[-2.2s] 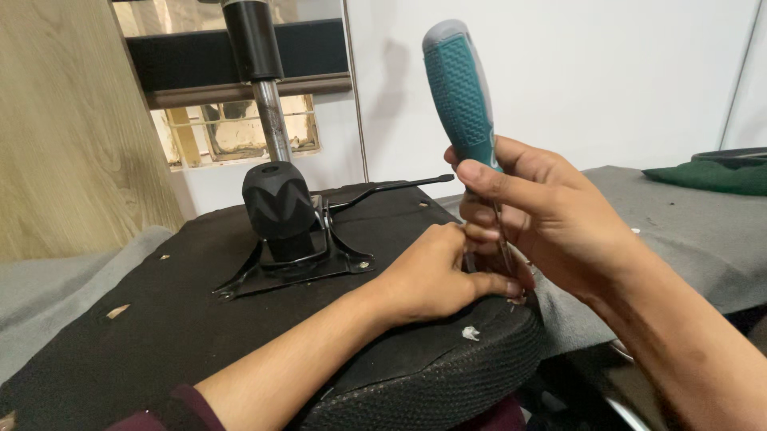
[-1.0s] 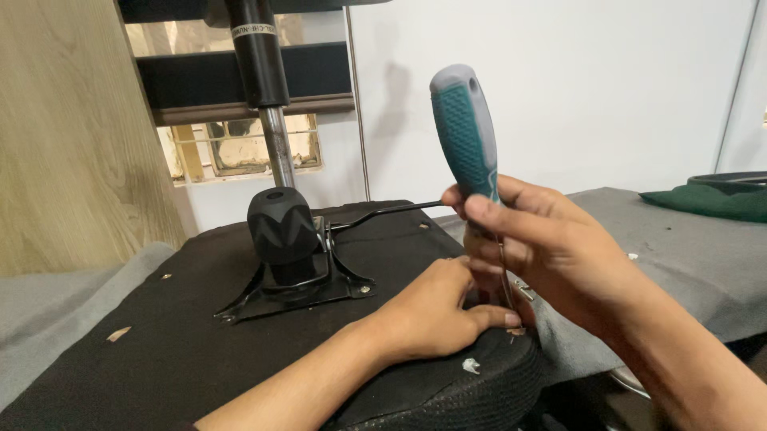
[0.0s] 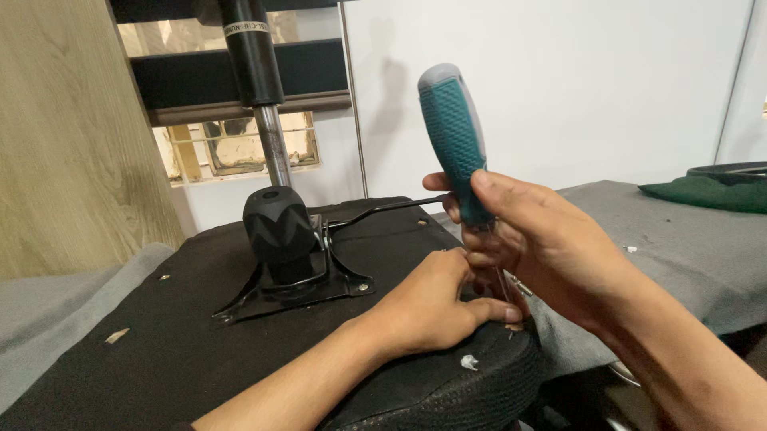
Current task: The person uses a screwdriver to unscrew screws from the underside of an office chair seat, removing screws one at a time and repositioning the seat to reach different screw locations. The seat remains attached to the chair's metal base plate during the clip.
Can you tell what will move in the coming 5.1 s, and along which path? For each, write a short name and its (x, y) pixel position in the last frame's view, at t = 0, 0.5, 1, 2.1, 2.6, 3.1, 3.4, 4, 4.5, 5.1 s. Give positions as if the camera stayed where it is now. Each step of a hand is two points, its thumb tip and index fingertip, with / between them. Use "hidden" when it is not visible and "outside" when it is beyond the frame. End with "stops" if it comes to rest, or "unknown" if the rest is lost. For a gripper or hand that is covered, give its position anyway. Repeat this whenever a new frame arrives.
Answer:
teal and grey screwdriver: (466, 175) (470, 176) (487, 169) (502, 161) (508, 169) (495, 173) (501, 168) (512, 162) (512, 167) (482, 169)
left hand: (513, 314)/(514, 296) (516, 323)/(497, 319) (521, 324)/(509, 314) (523, 313)/(519, 305) (528, 324)/(504, 312) (521, 316)/(518, 310) (528, 317)/(500, 308) (519, 314)/(499, 308) (527, 318)/(495, 311) (516, 313)/(498, 304)
right hand: (478, 186)/(439, 199) (470, 208)/(467, 194) (478, 209)/(482, 191) (519, 189)/(503, 191) (529, 189)/(480, 178) (489, 210)/(492, 182) (515, 189)/(474, 183) (504, 195)/(482, 180) (504, 190)/(480, 182) (517, 179)/(480, 193)

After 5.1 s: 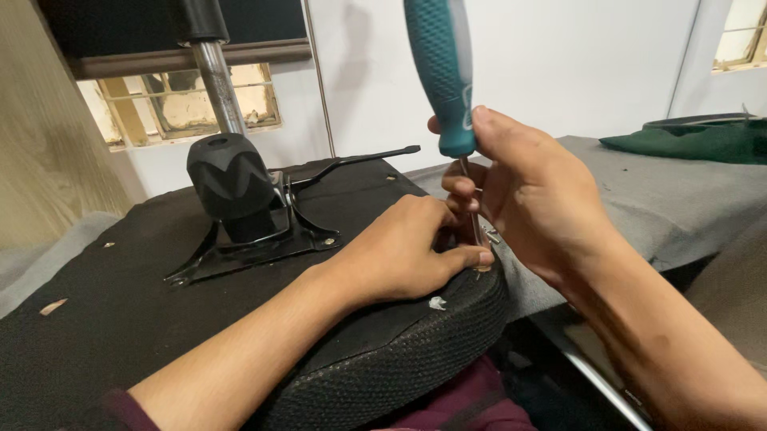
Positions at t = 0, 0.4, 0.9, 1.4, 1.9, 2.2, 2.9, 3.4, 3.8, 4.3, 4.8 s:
teal and grey screwdriver: (452, 105) (428, 115) (418, 123) (439, 113) (471, 98) (455, 98) (443, 104) (439, 106) (452, 103) (463, 101) (470, 98)
left hand: (487, 262)/(469, 254) (485, 265)/(463, 263) (480, 263)/(466, 243) (486, 266)/(465, 260) (481, 265)/(473, 259) (488, 266)/(476, 258) (486, 266)/(472, 262) (485, 267)/(483, 260) (489, 266)/(474, 260) (493, 265)/(485, 260) (492, 263)/(478, 258)
right hand: (489, 115)/(450, 134) (434, 149)/(441, 130) (444, 130)/(403, 135) (423, 157)/(416, 120) (450, 117)/(418, 120) (425, 113)/(421, 129) (409, 122)/(415, 140) (454, 117)/(408, 127) (445, 147)/(450, 123) (490, 109)/(438, 121) (489, 112)/(440, 116)

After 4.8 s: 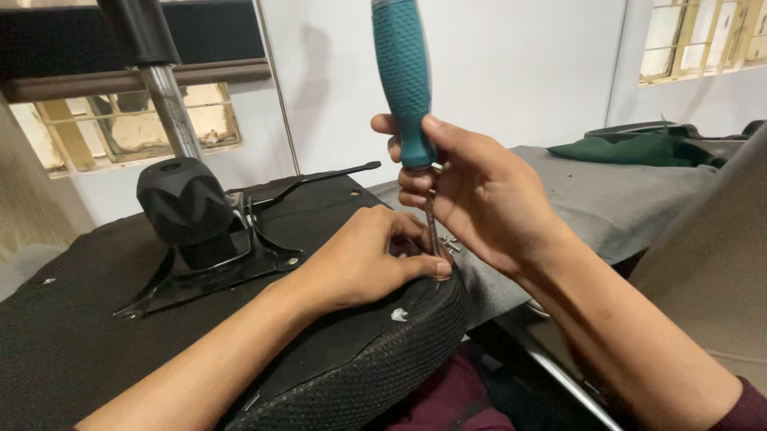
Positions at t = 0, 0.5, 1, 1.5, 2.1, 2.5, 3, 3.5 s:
teal and grey screwdriver: (411, 116) (428, 117) (429, 119) (405, 121) (403, 118) (389, 113) (377, 132) (397, 123)
left hand: (447, 270)/(436, 266) (455, 271)/(432, 268) (448, 272)/(441, 266) (452, 272)/(433, 267) (447, 271)/(436, 268) (443, 266)/(423, 266) (430, 271)/(426, 264) (439, 266)/(427, 265)
right hand: (428, 128)/(386, 133) (417, 139)/(398, 137) (413, 145)/(421, 129) (417, 136)/(394, 136) (407, 122)/(391, 122) (391, 120)/(371, 129) (359, 156)/(367, 128) (428, 127)/(395, 151)

